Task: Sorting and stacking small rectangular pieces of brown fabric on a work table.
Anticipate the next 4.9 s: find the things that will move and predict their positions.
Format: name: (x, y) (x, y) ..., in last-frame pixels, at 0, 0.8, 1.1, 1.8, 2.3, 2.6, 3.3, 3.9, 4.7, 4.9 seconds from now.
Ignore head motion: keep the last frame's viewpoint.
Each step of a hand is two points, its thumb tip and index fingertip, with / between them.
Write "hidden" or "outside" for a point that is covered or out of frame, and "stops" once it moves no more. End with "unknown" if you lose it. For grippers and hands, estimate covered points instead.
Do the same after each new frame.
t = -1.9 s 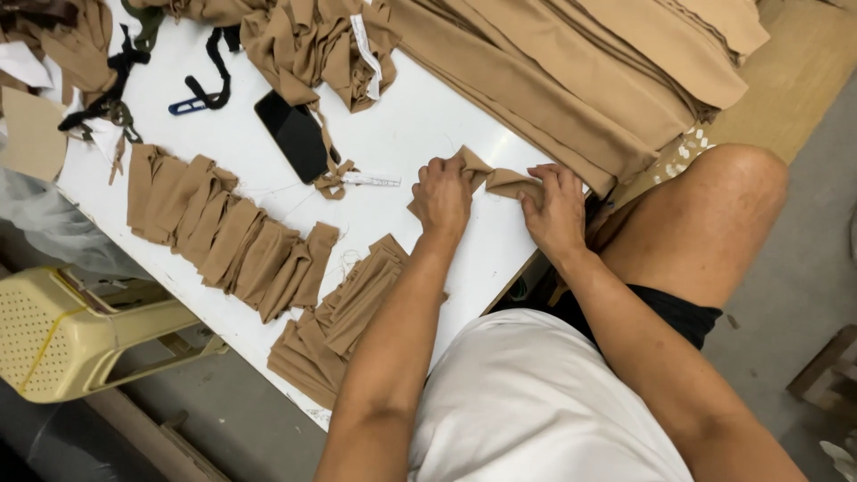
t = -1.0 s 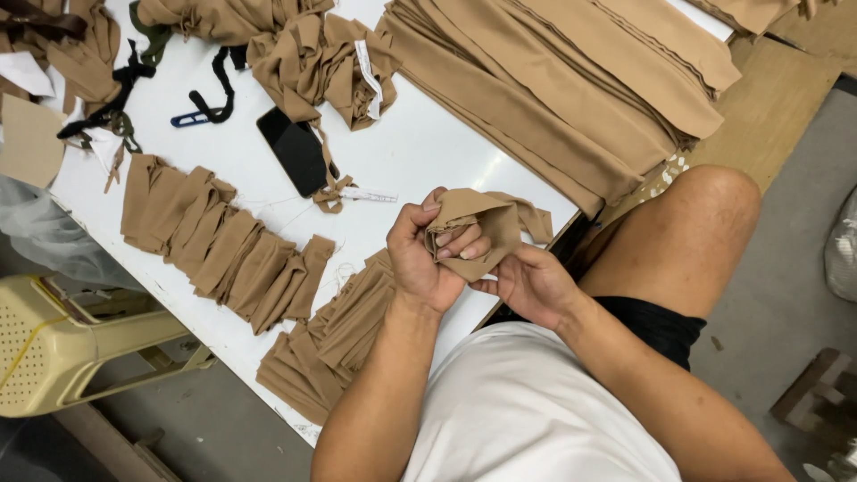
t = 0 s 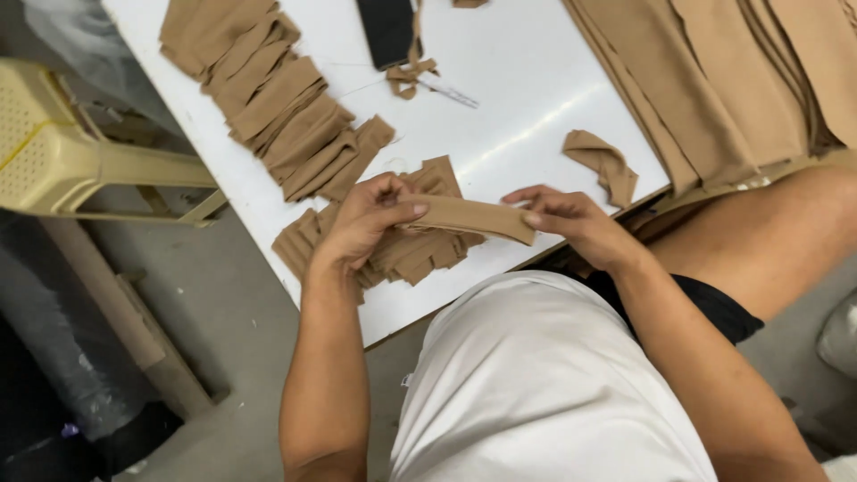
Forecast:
brown fabric band: (469, 217) (409, 217) (344, 172) hidden hidden hidden hidden hidden hidden hidden
brown fabric band: (604, 163) (604, 163) (604, 163) (604, 163) (604, 164) (605, 173) (589, 172) (621, 180) (632, 203) (626, 211)
left hand: (425, 210)/(408, 205) (360, 231)/(351, 217) (290, 177)/(285, 161) (331, 147)/(328, 137) (571, 138)/(574, 135) (551, 148)/(554, 141) (586, 155)/(588, 124) (565, 169)/(575, 120) (609, 195)/(616, 182) (577, 165)/(581, 164)
right hand: (530, 221)/(531, 232) (459, 195)/(461, 184) (393, 155)/(394, 140) (668, 150)/(675, 134) (629, 186)/(638, 183) (669, 185)/(658, 177) (616, 204)/(636, 179) (680, 208)/(651, 172) (696, 186)/(654, 131) (684, 198)/(652, 135)

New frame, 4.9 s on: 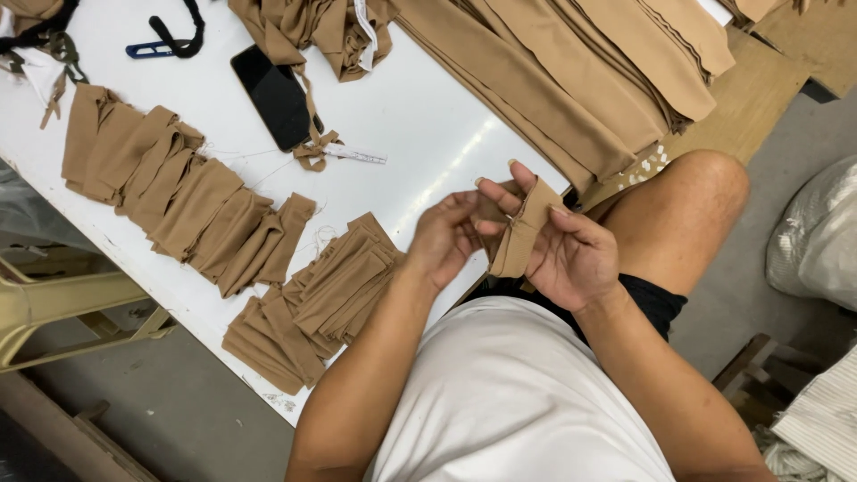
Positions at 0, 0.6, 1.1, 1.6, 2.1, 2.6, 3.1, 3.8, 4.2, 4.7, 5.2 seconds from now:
brown fabric band: (525, 230) (512, 228) (522, 237) (547, 230) (509, 231) (455, 216) (235, 219) (152, 184) stops
white label strip with fabric tie: (367, 36) (367, 36) (367, 36) (367, 36) (367, 36) (367, 36) (367, 36) (367, 36) (367, 36) (367, 36) (415, 113)
left hand: (476, 199)/(479, 197) (458, 227)/(455, 180) (467, 218)/(472, 198) (495, 251)/(489, 215) (448, 215)/(460, 210) (386, 206)/(386, 192) (205, 250)/(188, 239) (99, 258)/(71, 252) (225, 156)/(218, 142) (400, 40)/outside (434, 117)/(429, 96)
right hand: (557, 213)/(516, 166) (575, 211)/(547, 226) (576, 220)/(550, 241) (611, 200)/(595, 221) (555, 205)/(543, 225) (518, 195)/(508, 206) (260, 180)/(267, 181) (236, 102)/(215, 71) (476, 186)/(468, 175) (473, 186)/(465, 174) (463, 180)/(467, 155)

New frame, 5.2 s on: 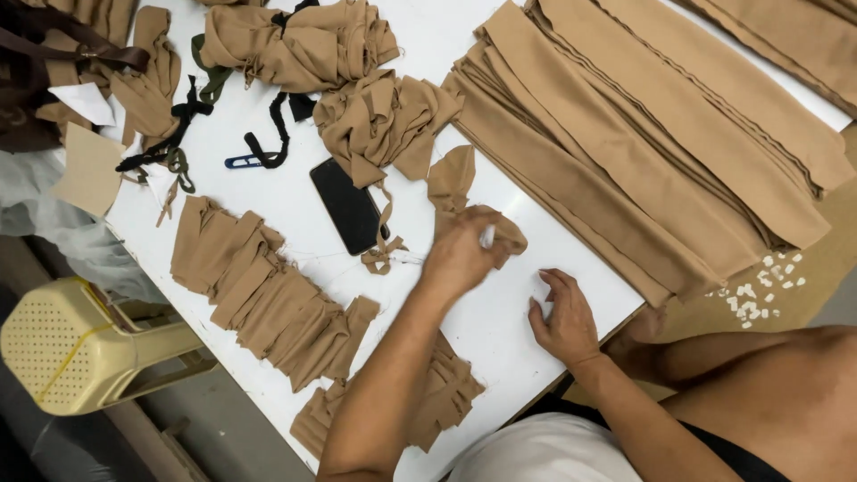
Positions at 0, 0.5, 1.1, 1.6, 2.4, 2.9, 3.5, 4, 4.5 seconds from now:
tangled heap of brown fabric pieces: (383, 120) (432, 144) (339, 76) (247, 27) (394, 135) (401, 143) stops
small bunch of brown fabric pieces: (471, 204) (467, 228) (530, 214) (592, 294) (513, 262) (520, 277) (536, 294) (531, 290) (546, 289)
white label strip with fabric tie: (487, 236) (497, 241) (510, 249) hidden hidden hidden (390, 71) (350, 108) (350, 108)
left hand: (508, 245)/(502, 218) (426, 139)/(408, 146) (344, 80)/(323, 75) (235, 10)/outside (439, 220)/(456, 195) (414, 134)/(421, 128) (379, 118)/(381, 107) (492, 226)/(491, 223) (526, 249)/(520, 255)
right hand: (535, 298)/(540, 278) (437, 220)/(455, 159) (538, 229)/(554, 201) (641, 312)/(636, 287) (525, 271)/(547, 252) (525, 287)/(557, 256) (554, 271)/(567, 257) (551, 290)/(562, 266) (544, 273)/(561, 232)

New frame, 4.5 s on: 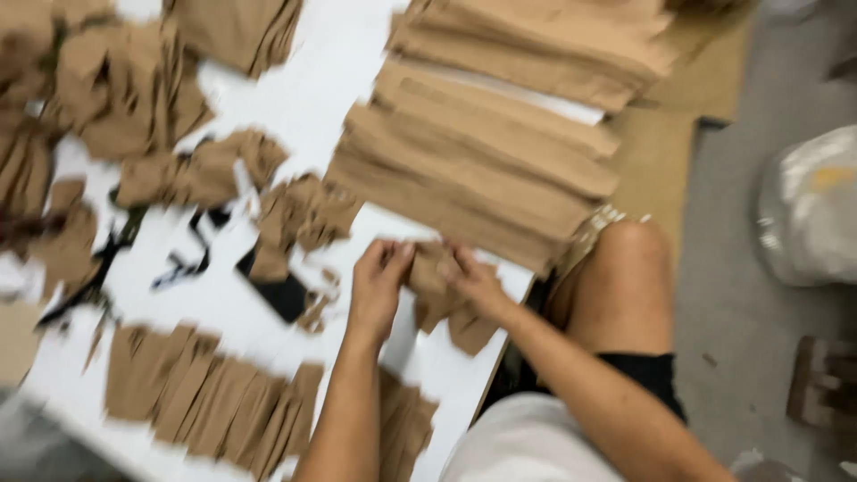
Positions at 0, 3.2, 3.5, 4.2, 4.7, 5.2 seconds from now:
brown fabric band: (428, 264) (580, 307) (530, 320) (509, 353) (418, 402) (379, 441)
right hand: (439, 268)/(447, 239) (608, 292)/(604, 297) (584, 296)/(572, 291) (560, 327)/(544, 329) (465, 384)/(457, 373) (420, 410)/(398, 397)

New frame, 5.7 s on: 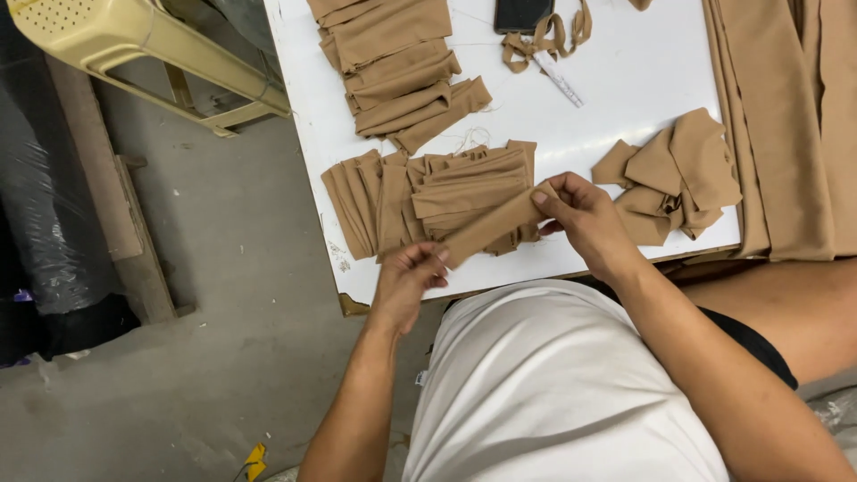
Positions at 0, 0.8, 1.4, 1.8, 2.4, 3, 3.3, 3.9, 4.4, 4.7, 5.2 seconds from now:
brown fabric band: (495, 225) (475, 221) hidden hidden hidden hidden hidden hidden hidden hidden hidden
brown fabric band: hidden hidden hidden (652, 216) (655, 181) (714, 228) (671, 232) (666, 235) (520, 207) (477, 191) (467, 184)
left hand: (447, 254)/(445, 249) (434, 223)/(416, 218) (573, 210)/(571, 203) (639, 223)/(636, 218) (621, 145)/(630, 147) (628, 178)/(647, 151) (604, 183)/(615, 169) (616, 199)/(628, 176) (483, 202)/(468, 174) (438, 196)/(418, 167) (422, 190)/(413, 177)
right hand: (531, 197)/(532, 196) (524, 218)/(536, 206) (692, 229)/(710, 219) (677, 225)/(687, 223) (812, 292)/(808, 199) (817, 272)/(798, 264) (758, 271)/(748, 265) (727, 251)/(717, 254) (563, 220)/(571, 214) (518, 188)/(528, 172) (502, 168)/(518, 154)

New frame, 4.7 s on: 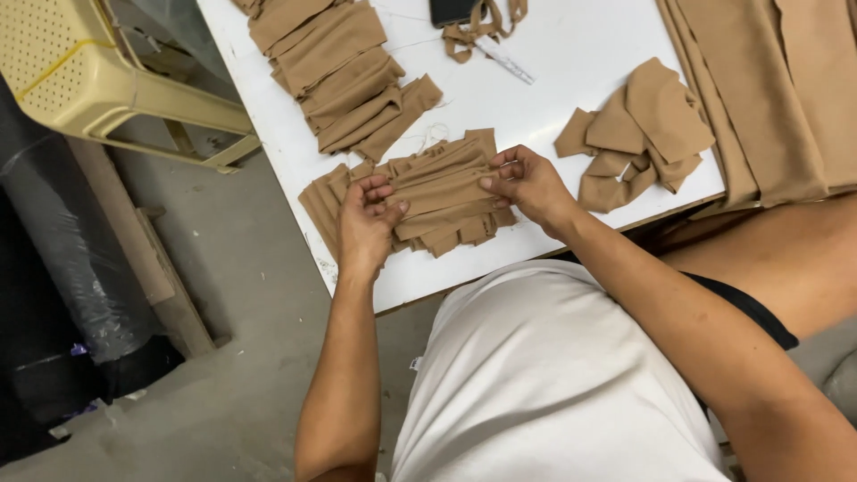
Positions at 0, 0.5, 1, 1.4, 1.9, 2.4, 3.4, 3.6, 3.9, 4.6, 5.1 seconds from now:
brown fabric band: hidden hidden hidden (670, 124) (681, 119) (666, 160) (716, 236) (723, 255) (709, 212) (687, 265) (705, 249)
left hand: (405, 206)/(383, 181) (394, 202)/(384, 191) (421, 159)/(418, 153) (693, 179)/(682, 145) (636, 71)/(642, 84) (641, 137)/(634, 146) (655, 238)/(664, 217) (643, 273)/(669, 251) (642, 175)/(653, 150) (653, 157)/(651, 151) (687, 225)/(688, 209)
right hand: (484, 184)/(495, 166) (466, 167)/(481, 150) (682, 191)/(710, 187) (671, 188)/(695, 178) (746, 172)/(731, 145) (672, 188)/(689, 180) (794, 259)/(801, 234) (811, 271)/(809, 256) (786, 260)/(777, 251) (759, 236)/(746, 228) (766, 228)/(754, 218)

